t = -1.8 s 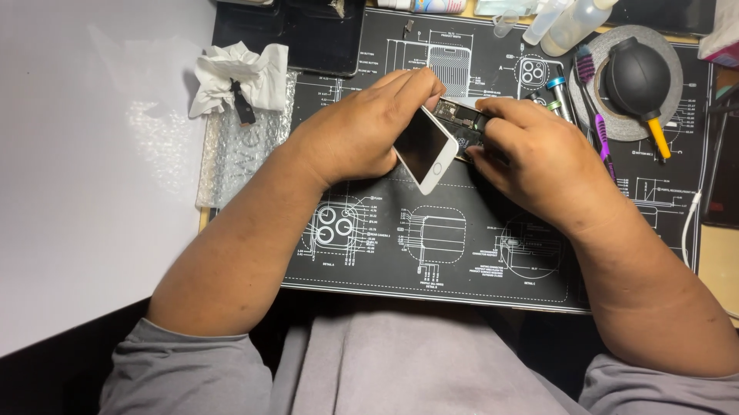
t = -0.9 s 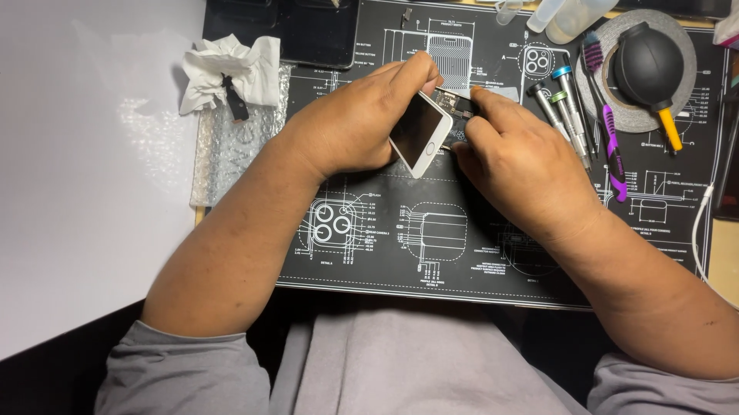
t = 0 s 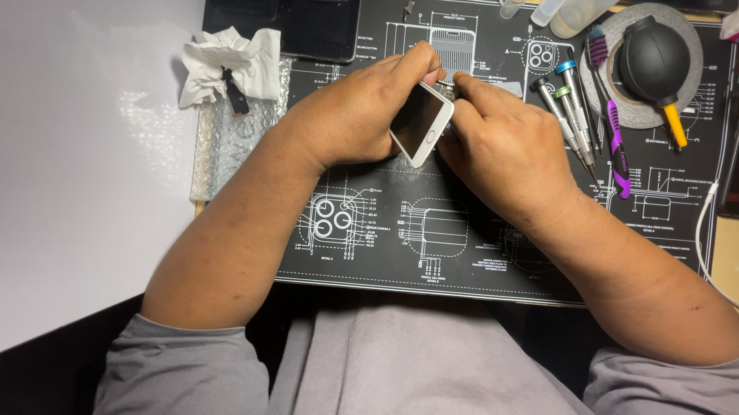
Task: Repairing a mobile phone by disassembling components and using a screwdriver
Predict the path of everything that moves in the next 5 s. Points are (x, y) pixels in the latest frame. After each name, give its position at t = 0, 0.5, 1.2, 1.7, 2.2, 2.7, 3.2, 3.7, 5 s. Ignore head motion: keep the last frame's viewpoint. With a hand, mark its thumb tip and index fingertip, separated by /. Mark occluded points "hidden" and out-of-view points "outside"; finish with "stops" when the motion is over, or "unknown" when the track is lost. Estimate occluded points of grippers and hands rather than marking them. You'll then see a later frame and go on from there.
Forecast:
white smartphone: (425, 120) (429, 112) (438, 107) (438, 100) (436, 102) (429, 100) (436, 102) (434, 102) (444, 106)
left hand: (397, 127)/(426, 90) (393, 129)/(427, 82) (407, 137)/(428, 76) (392, 120)/(426, 49) (381, 113)/(391, 85) (375, 122)/(369, 103) (400, 129)/(383, 92) (401, 128)/(374, 96) (413, 128)/(420, 90)
right hand: (446, 123)/(461, 114) (467, 120)/(481, 105) (466, 151)/(468, 83) (469, 136)/(440, 97) (467, 141)/(437, 102) (472, 140)/(436, 99) (467, 140)/(428, 102) (482, 140)/(430, 103) (473, 140)/(432, 116)

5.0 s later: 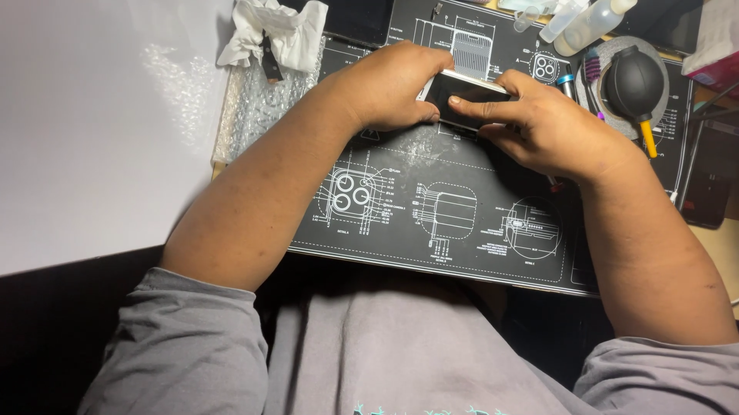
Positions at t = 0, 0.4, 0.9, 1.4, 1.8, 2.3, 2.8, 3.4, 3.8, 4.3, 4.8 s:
white smartphone: (464, 100) (466, 101) (472, 88) (492, 87) (496, 82) (500, 90) (511, 61) (497, 97) (484, 101) stops
left hand: (434, 118)/(442, 84) (448, 128)/(433, 91) (452, 88)/(448, 77) (466, 71)/(480, 72) (466, 73)/(483, 71) (483, 91)/(487, 84) (502, 91)/(508, 58) (467, 95)/(489, 77) (453, 95)/(475, 90) (457, 97)/(476, 93) (484, 100)/(487, 105)
right hand: (486, 134)/(455, 107) (482, 134)/(474, 66) (517, 91)/(517, 56) (543, 100)/(524, 84) (545, 89)/(529, 79) (533, 85)/(530, 85) (507, 98)/(507, 93) (518, 105)/(506, 92) (521, 123)/(497, 88) (519, 116)/(492, 101) (510, 113)/(492, 99)

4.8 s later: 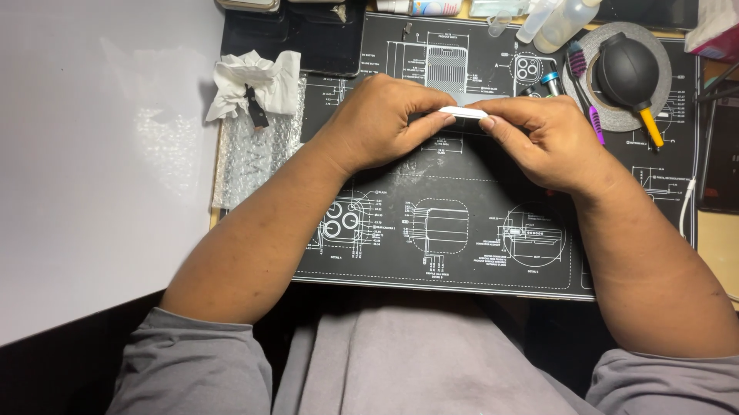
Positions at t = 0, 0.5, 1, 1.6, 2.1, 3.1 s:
white smartphone: (460, 116) (462, 118) (463, 117) (459, 115) (445, 115) (402, 75)
left hand: (452, 117)/(459, 120) (460, 116)/(441, 129) (460, 114)/(446, 128) (463, 115)/(460, 120) (419, 122)/(430, 109) (394, 27)/(400, 33)
right hand: (485, 123)/(467, 111) (479, 123)/(464, 110) (474, 120)/(462, 108) (463, 118)/(455, 109) (468, 120)/(458, 112) (571, 95)/(566, 84)

